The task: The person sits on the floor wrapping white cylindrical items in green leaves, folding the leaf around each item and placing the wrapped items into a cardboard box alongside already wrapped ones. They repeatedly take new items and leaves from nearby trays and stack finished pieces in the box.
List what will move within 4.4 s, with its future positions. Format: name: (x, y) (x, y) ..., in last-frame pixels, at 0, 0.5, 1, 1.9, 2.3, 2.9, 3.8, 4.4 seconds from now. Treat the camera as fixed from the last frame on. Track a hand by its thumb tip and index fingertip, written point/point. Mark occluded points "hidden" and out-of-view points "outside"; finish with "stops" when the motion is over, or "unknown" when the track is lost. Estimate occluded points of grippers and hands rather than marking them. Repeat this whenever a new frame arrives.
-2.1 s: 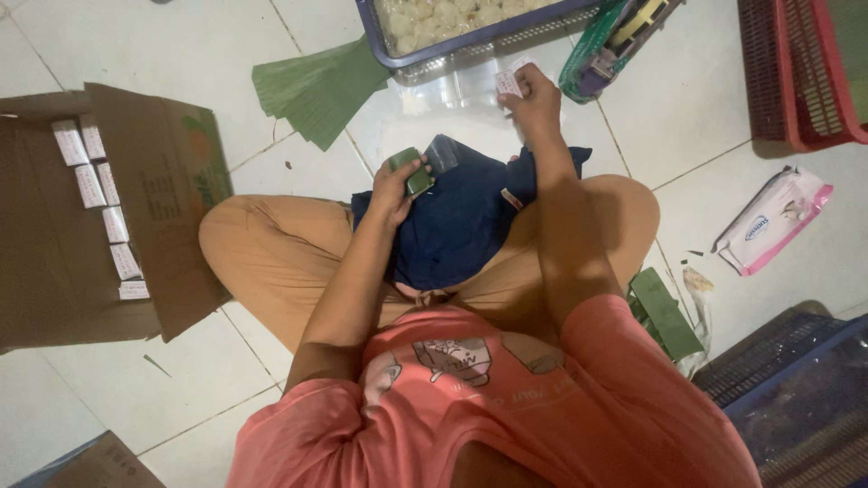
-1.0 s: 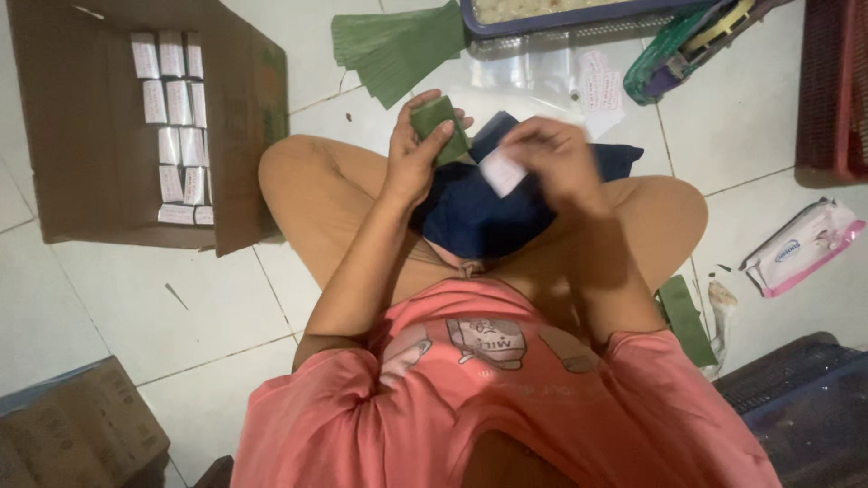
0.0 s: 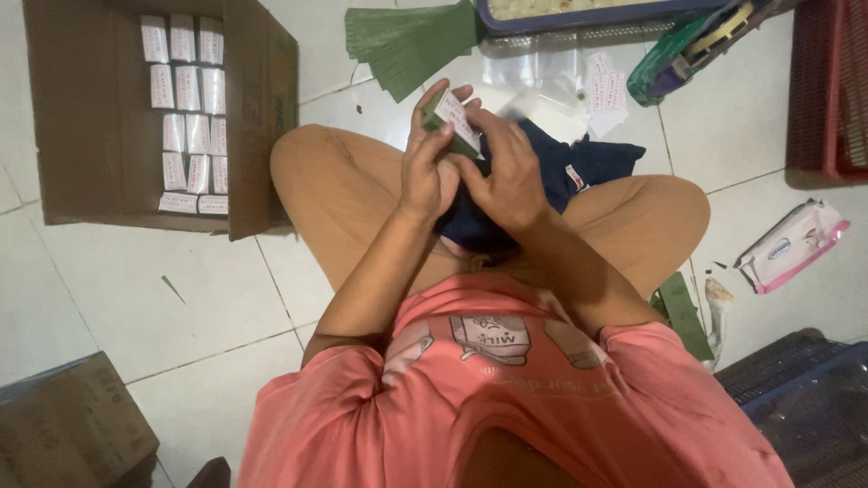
green leaf-wrapped packet: (450, 125) (507, 143) (544, 109) (536, 90) (552, 95) (519, 107) (306, 96) (223, 128)
white printed paper label: (457, 119) hidden hidden hidden hidden (513, 101) (301, 94) (218, 123)
open cardboard box: (163, 111) (163, 111) (163, 111) (163, 111) (163, 111) (163, 111) (163, 111) (213, 125)
left hand: (450, 130)/(443, 89) (500, 128)/(499, 120) (529, 98)/(526, 92) (530, 104)/(523, 91) (542, 113)/(536, 95) (512, 133)/(516, 121) (309, 119)/(281, 91) (231, 141)/(210, 138)
right hand: (460, 155)/(471, 109) (543, 123)/(557, 88) (692, 49)/(685, 45) (677, 69)/(684, 64) (679, 73)/(678, 70) (545, 112)/(541, 117) (331, 124)/(317, 60) (271, 166)/(246, 134)

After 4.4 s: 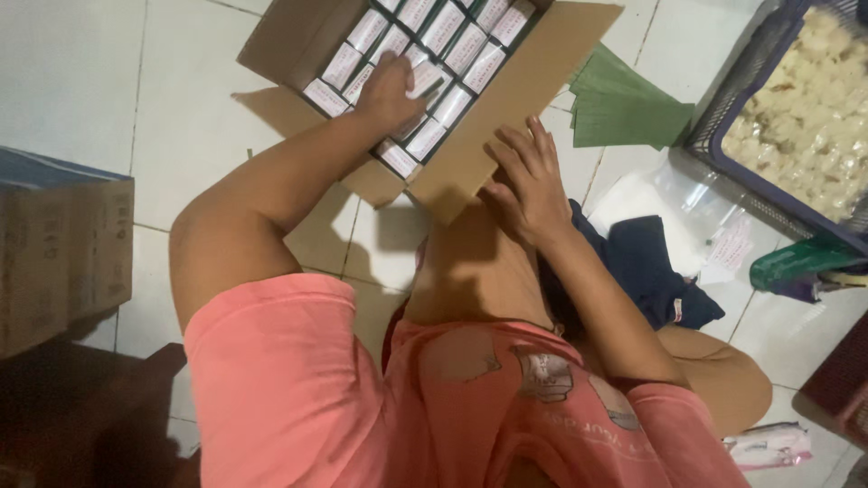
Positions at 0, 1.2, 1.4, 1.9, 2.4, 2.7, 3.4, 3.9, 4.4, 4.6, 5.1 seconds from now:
open cardboard box: (420, 81) (388, 34) stops
translucent plastic sheet: hidden (679, 245) (702, 259) (682, 248) (690, 250) (686, 262) (744, 152) (843, 140) (820, 136) (837, 152) (739, 238)
white food ball: hidden hidden hidden hidden hidden hidden hidden hidden hidden (823, 169) (762, 230)
left hand: (421, 103)/(405, 88) (660, 219)/(661, 198) (680, 256)/(696, 232) (689, 231)/(687, 235) (682, 251)/(681, 235) (673, 260)/(670, 254) (754, 128)/(763, 121) (837, 152)/(860, 133) (827, 155)/(824, 153) (842, 170)/(836, 158) (746, 225)/(736, 201)
right hand: (485, 184)/(489, 144) (717, 271)/(724, 263) (718, 276)/(727, 271) (693, 256)/(735, 230) (703, 255)/(701, 260) (713, 264)/(707, 266) (742, 245)/(736, 239) (714, 230)/(716, 228) (705, 221)/(706, 217) (711, 221)/(712, 215) (767, 253)/(819, 244)

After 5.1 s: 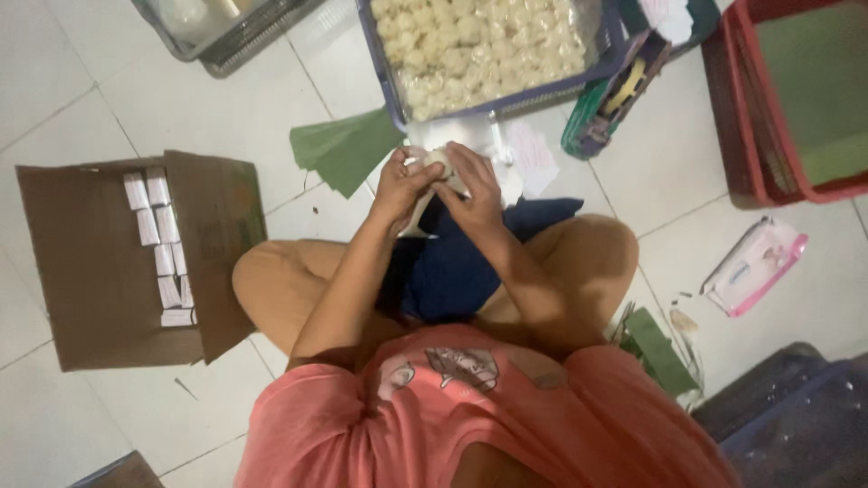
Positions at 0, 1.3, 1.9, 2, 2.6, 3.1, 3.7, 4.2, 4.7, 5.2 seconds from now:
translucent plastic sheet: (429, 182) (384, 189) (369, 188) (361, 187) (389, 187) (417, 179) (450, 182) (355, 222) hidden hidden
white food ball: (437, 163) (373, 194) (358, 200) (356, 199) (393, 193) (423, 180) (454, 181) (350, 218) hidden hidden
green banana leaf wrapper: hidden hidden hidden hidden hidden (339, 156) (329, 179) (339, 229) (381, 186) (386, 188)
left hand: (434, 165)/(424, 150) (379, 191)/(373, 170) (370, 191)/(356, 172) (374, 193)/(359, 170) (388, 180)/(390, 172) (347, 177)/(312, 159) (311, 180)/(307, 180) (303, 204)/(355, 184) (365, 202)/(363, 175) (371, 214)/(367, 177)
right hand: (442, 181)/(454, 149) (393, 202)/(381, 192) (401, 197)/(405, 169) (390, 217)/(390, 179) (396, 205)/(397, 173) (425, 187)/(426, 172) (449, 183)/(453, 169) (360, 221)/(363, 198) (379, 211)/(373, 192) (383, 218)/(391, 190)

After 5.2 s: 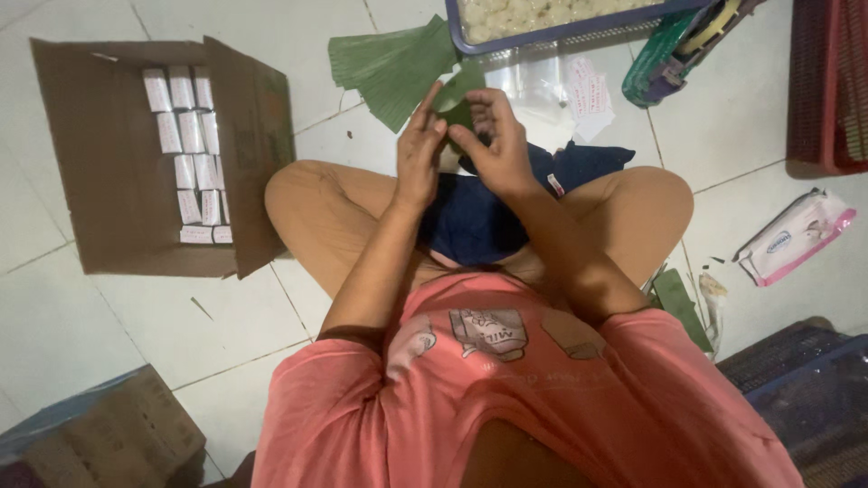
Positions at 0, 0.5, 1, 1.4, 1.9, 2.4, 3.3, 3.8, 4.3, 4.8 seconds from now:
green banana leaf wrapper: (460, 98) (483, 122) (495, 125) (505, 126) (516, 129) (461, 122) (452, 153) (470, 142) (463, 150) (443, 145)
clear plastic film: hidden hidden hidden (544, 70) (454, 108) (409, 139) (464, 150) (498, 140) (493, 145) (468, 145)
left hand: (442, 124)/(438, 85) (472, 115)/(457, 105) (570, 87)/(565, 60) (555, 81)/(564, 74) (463, 83)/(457, 79) (391, 138)/(386, 141) (458, 146)/(447, 126) (478, 129)/(470, 112) (471, 137)/(458, 118) (452, 133)/(444, 113)
right hand: (454, 131)/(466, 100) (482, 128)/(496, 106) (520, 114)/(531, 96) (515, 118)/(525, 101) (510, 125)/(521, 106) (472, 124)/(484, 101) (486, 129)/(484, 126) (592, 91)/(609, 77) (588, 90)/(604, 83) (579, 89)/(584, 77)

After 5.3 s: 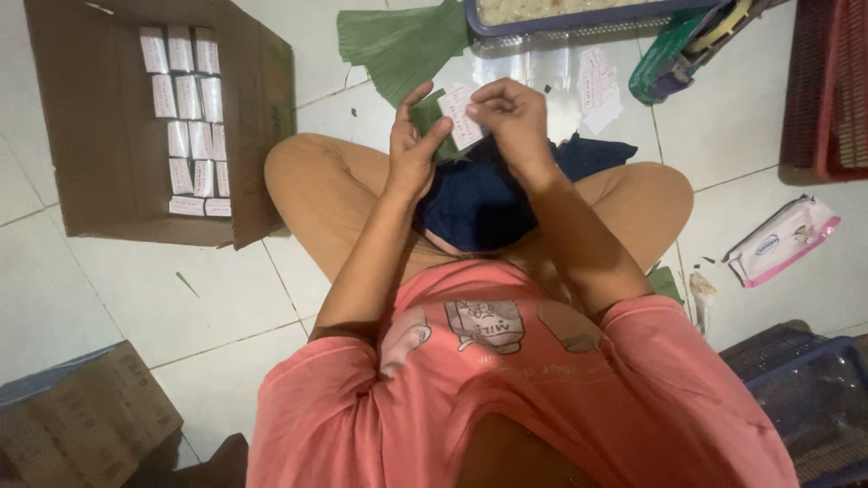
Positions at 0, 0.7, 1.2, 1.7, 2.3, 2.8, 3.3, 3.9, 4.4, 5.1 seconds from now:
open cardboard box: (163, 119) (163, 119) (163, 119) (163, 119) (163, 119) (163, 119) (163, 119) (212, 137) (170, 129) (170, 129)
green banana leaf wrapper: (434, 125) (464, 115) (492, 132) (490, 100) (467, 98) (409, 115) (179, 90) (233, 127) hidden hidden
clear plastic film: (442, 138) (468, 130) (499, 130) (490, 113) (471, 115) (412, 121) hidden hidden hidden hidden
white printed paper label: (461, 117) hidden hidden hidden hidden (406, 104) (175, 91) (229, 125) hidden hidden
left hand: (449, 122)/(430, 85) (469, 113)/(462, 85) (476, 113)/(475, 114) (485, 109)/(478, 94) (460, 122)/(458, 112) (402, 136)/(385, 107) (203, 101)/(173, 98) (272, 139)/(239, 130) unknown
right hand: (469, 111)/(473, 99) (488, 130)/(483, 94) (690, 69)/(688, 63) (669, 75)/(668, 75) (484, 100)/(485, 101) (422, 122)/(412, 90) (246, 152)/(220, 125) (264, 171)/(257, 159) (423, 121)/(422, 106) (499, 135)/(501, 122)

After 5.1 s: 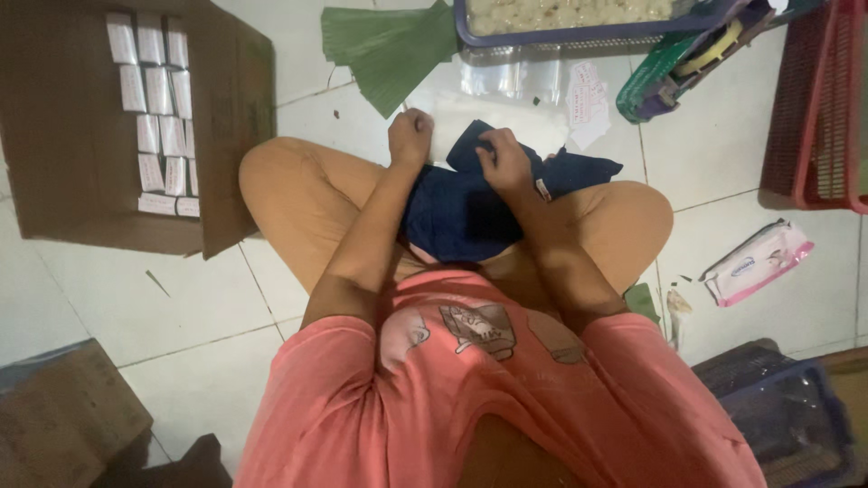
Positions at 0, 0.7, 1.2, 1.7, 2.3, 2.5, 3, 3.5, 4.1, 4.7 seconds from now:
translucent plastic sheet: (450, 129) (432, 18) outside outside (462, 100) (448, 106) (430, 122) (439, 105) (449, 118) (461, 112)
white food ball: hidden hidden hidden outside (484, 84) (460, 97) (419, 134) (436, 117) (443, 115) (467, 116)
left hand: (429, 115)/(425, 110) outside outside outside (456, 83)/(450, 84) (421, 79)/(440, 59) (410, 112)/(412, 87) (457, 125)/(434, 68) (450, 107)/(434, 79) (382, 94)/(356, 73)
right hand: (480, 150)/(483, 137) (482, 133)/(480, 126) (476, 125)/(479, 116) (486, 118)/(488, 108) (477, 104)/(495, 64) (455, 122)/(470, 84) (430, 134)/(431, 125) (440, 144)/(459, 102) (452, 131)/(470, 96) (476, 117)/(466, 107)

